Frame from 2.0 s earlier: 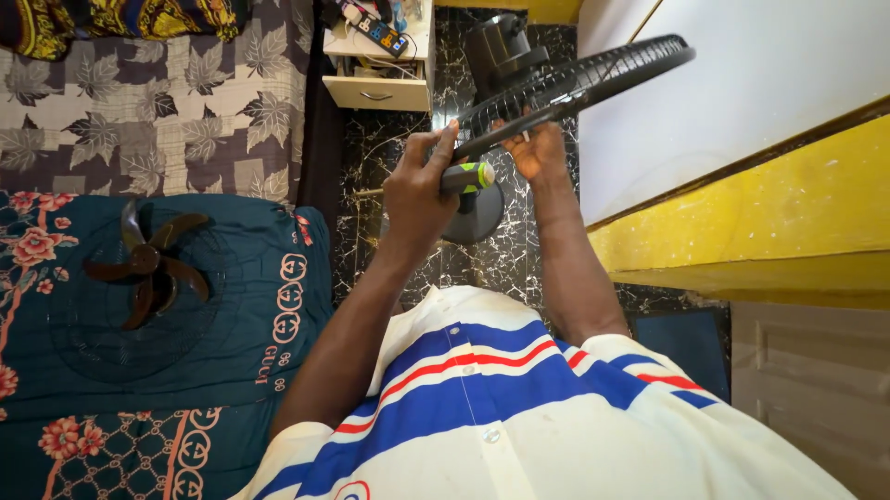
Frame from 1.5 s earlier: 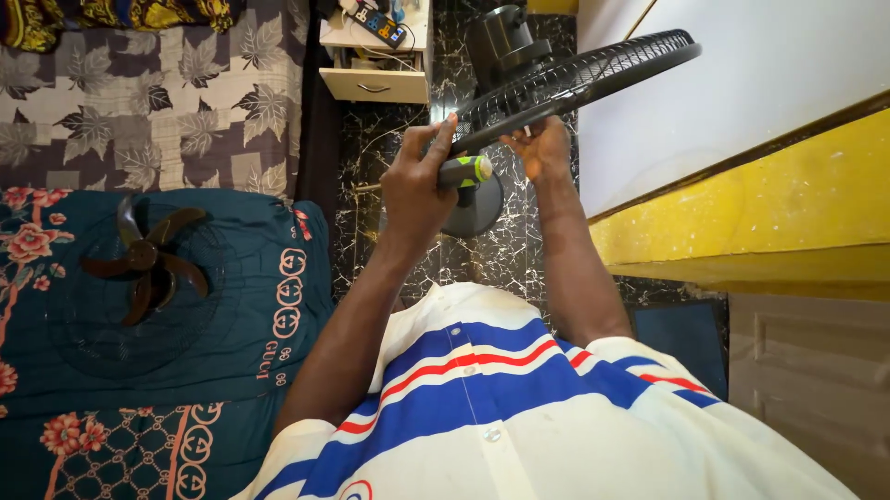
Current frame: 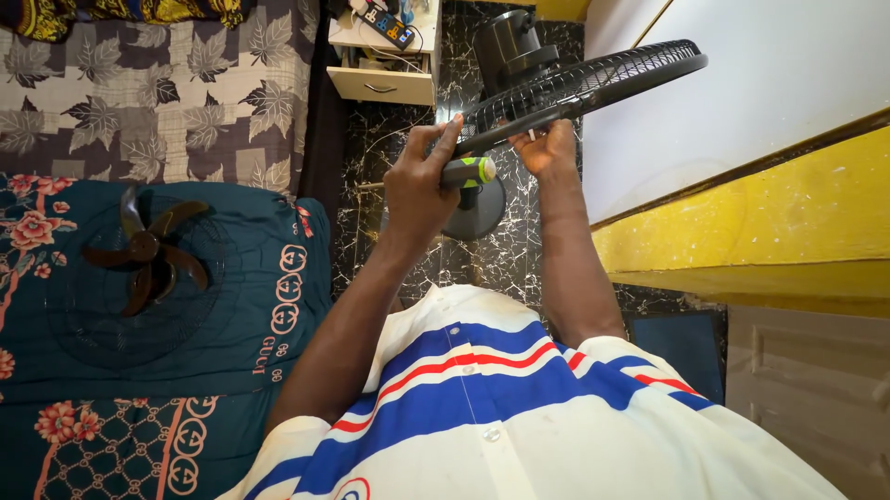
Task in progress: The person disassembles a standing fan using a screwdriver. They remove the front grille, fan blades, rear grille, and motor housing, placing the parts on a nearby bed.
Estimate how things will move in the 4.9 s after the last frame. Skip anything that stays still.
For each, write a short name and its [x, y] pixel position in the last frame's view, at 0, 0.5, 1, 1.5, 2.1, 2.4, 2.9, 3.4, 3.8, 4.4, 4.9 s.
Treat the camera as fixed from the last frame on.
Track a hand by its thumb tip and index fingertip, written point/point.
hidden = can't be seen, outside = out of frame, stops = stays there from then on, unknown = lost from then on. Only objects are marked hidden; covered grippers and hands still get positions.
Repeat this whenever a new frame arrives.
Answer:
green and black screwdriver: [448, 174] [447, 177] [446, 178] [443, 179] [443, 177] [442, 182] [443, 188] [299, 211] [91, 341] outside [75, 302]
black rear fan grille: [577, 94] [578, 96] [578, 95] [575, 95] [575, 92] [575, 95] [574, 99] [523, 90] [429, 150] stops
black plastic locking nut: hidden hidden hidden hidden hidden [533, 133] [528, 137] [460, 236] [358, 281] hidden hidden
left hand: [460, 166]/[461, 118] [457, 169]/[460, 120] [462, 167]/[460, 122] [460, 164]/[456, 118] [457, 167]/[456, 121] [458, 167]/[456, 123] [456, 171]/[458, 123] [379, 188]/[350, 147] [187, 308]/[202, 313] [108, 394]/[125, 400] [212, 300]/[220, 285]
right hand: [549, 108]/[536, 108] [545, 112]/[537, 110] [554, 110]/[526, 115] [533, 116]/[544, 103] [552, 106]/[542, 105] [545, 104]/[537, 103] [549, 103]/[539, 110] [454, 238]/[444, 235] [341, 276]/[337, 275] [199, 313]/[211, 315] [217, 279]/[224, 292]

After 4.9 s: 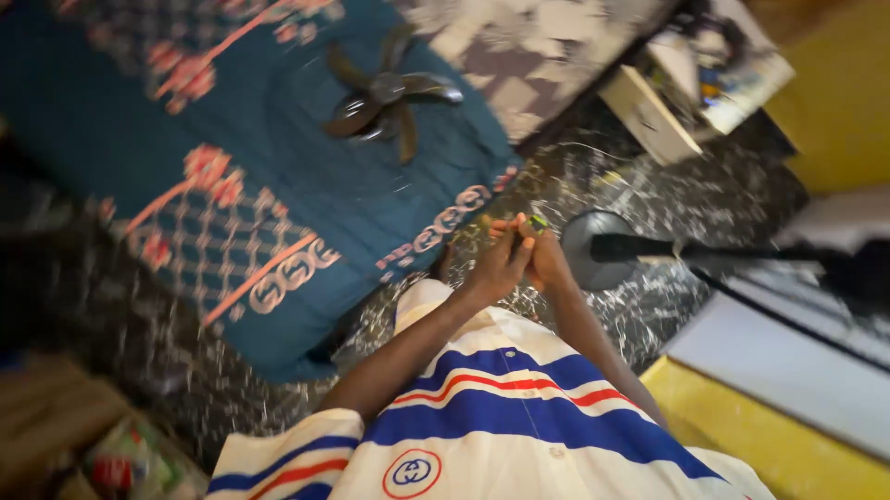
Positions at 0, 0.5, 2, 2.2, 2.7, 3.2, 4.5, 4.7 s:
green and black screwdriver: [534, 224] [354, 257] [472, 211] stops
black rear fan grille: [793, 306] [793, 306] outside outside [841, 317] [871, 324] [841, 288] [841, 275]
left hand: [525, 241]/[518, 219] [367, 247]/[366, 251] [773, 398]/[815, 337] outside outside outside outside outside
right hand: [525, 217]/[505, 220] [628, 368]/[620, 353] [870, 403]/[878, 394] outside outside outside outside/[884, 342] outside

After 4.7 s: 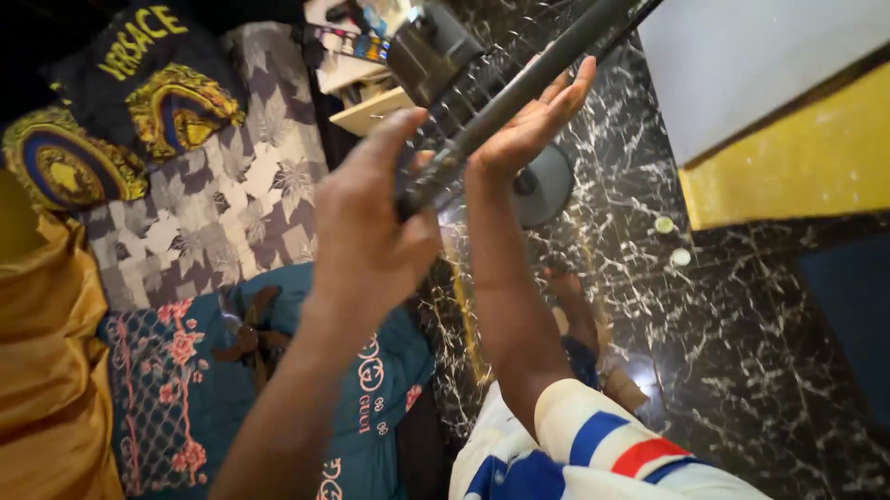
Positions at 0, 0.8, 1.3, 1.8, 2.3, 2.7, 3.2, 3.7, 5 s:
black rear fan grille: [517, 81] [573, 11] [570, 19] [540, 34] [343, 30] outside outside outside [529, 193]
left hand: [421, 193]/[419, 106] [424, 174]/[441, 82] [416, 149]/[433, 55] [417, 127]/[395, 72] [233, 190]/[242, 186] [102, 104]/[105, 84] [20, 87]/[29, 79] outside [510, 193]/[506, 188]
right hand: [570, 94]/[586, 55] [463, 95]/[476, 87] [482, 94]/[495, 95] [520, 86]/[551, 63] outside outside outside outside [491, 93]/[476, 87]

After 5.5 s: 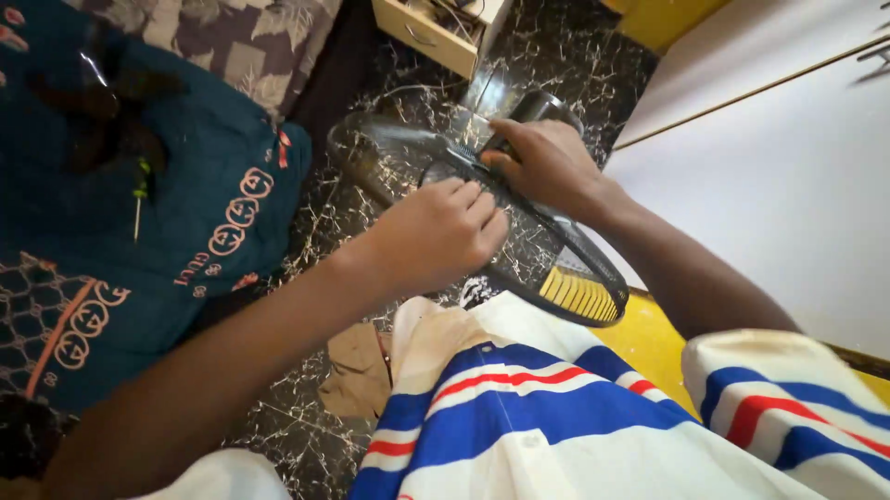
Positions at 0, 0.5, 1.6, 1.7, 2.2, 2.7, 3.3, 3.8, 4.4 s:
black rear fan grille: [494, 222] [450, 213] outside [2, 322] outside outside outside outside outside
left hand: [476, 239]/[475, 225] [482, 266]/[480, 250] outside outside [58, 414]/[54, 415] [54, 311]/[54, 312] [52, 221]/[49, 223] [152, 208]/[161, 205] [268, 199]/[274, 200]
right hand: [500, 153]/[506, 134] [580, 146]/[571, 138] [426, 245]/[429, 248] [414, 242]/[418, 246] [357, 175]/[365, 179] [322, 154]/[325, 165] [314, 206]/[312, 195] [420, 234]/[425, 235] [512, 139]/[506, 136]

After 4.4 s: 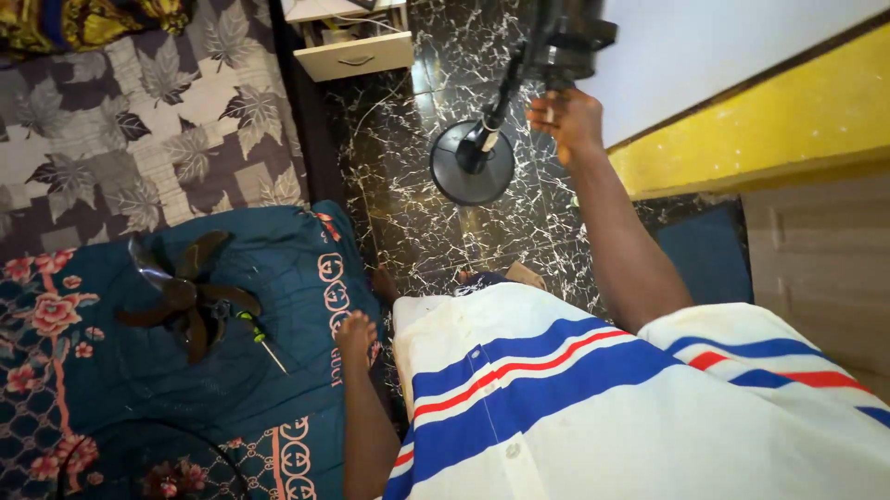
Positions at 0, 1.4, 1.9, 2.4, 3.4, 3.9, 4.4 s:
green and black screwdriver: [259, 337] [219, 327] [256, 289] [455, 250] [577, 256] [574, 210] [569, 172]
left hand: [362, 310]/[364, 307] [242, 344]/[246, 348] [249, 329]/[258, 330] [407, 195]/[399, 190] unknown
right hand: [556, 90]/[546, 92] [434, 175]/[441, 174] [390, 207]/[393, 202] [479, 247]/[464, 257] [578, 266]/[572, 268] [573, 229]/[566, 219] [574, 196]/[566, 187]

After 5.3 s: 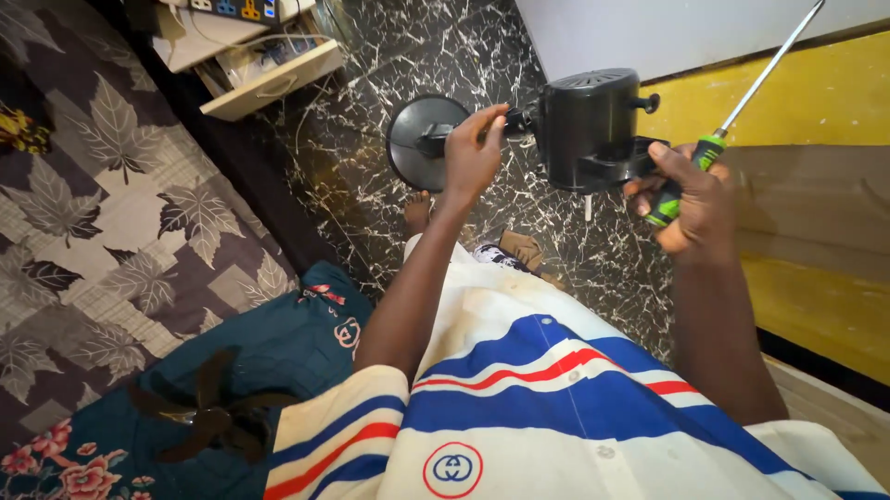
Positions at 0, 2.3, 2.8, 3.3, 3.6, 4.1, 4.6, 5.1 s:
green and black screwdriver: [713, 144] [646, 195] [618, 162] [528, 62] [532, 20] [526, 48] [376, 343] [275, 324]
black fan stand with motor: [521, 125] hidden [415, 83] [457, 72] [474, 90] [510, 19] [453, 150] [442, 150]
right hand: [658, 148]/[677, 163] [648, 210]/[632, 203] [599, 176]/[594, 171] [531, 60]/[513, 74] [548, 31]/[512, 25] [597, 71]/[531, 11] [422, 99]/[450, 114] [448, 127]/[453, 114]

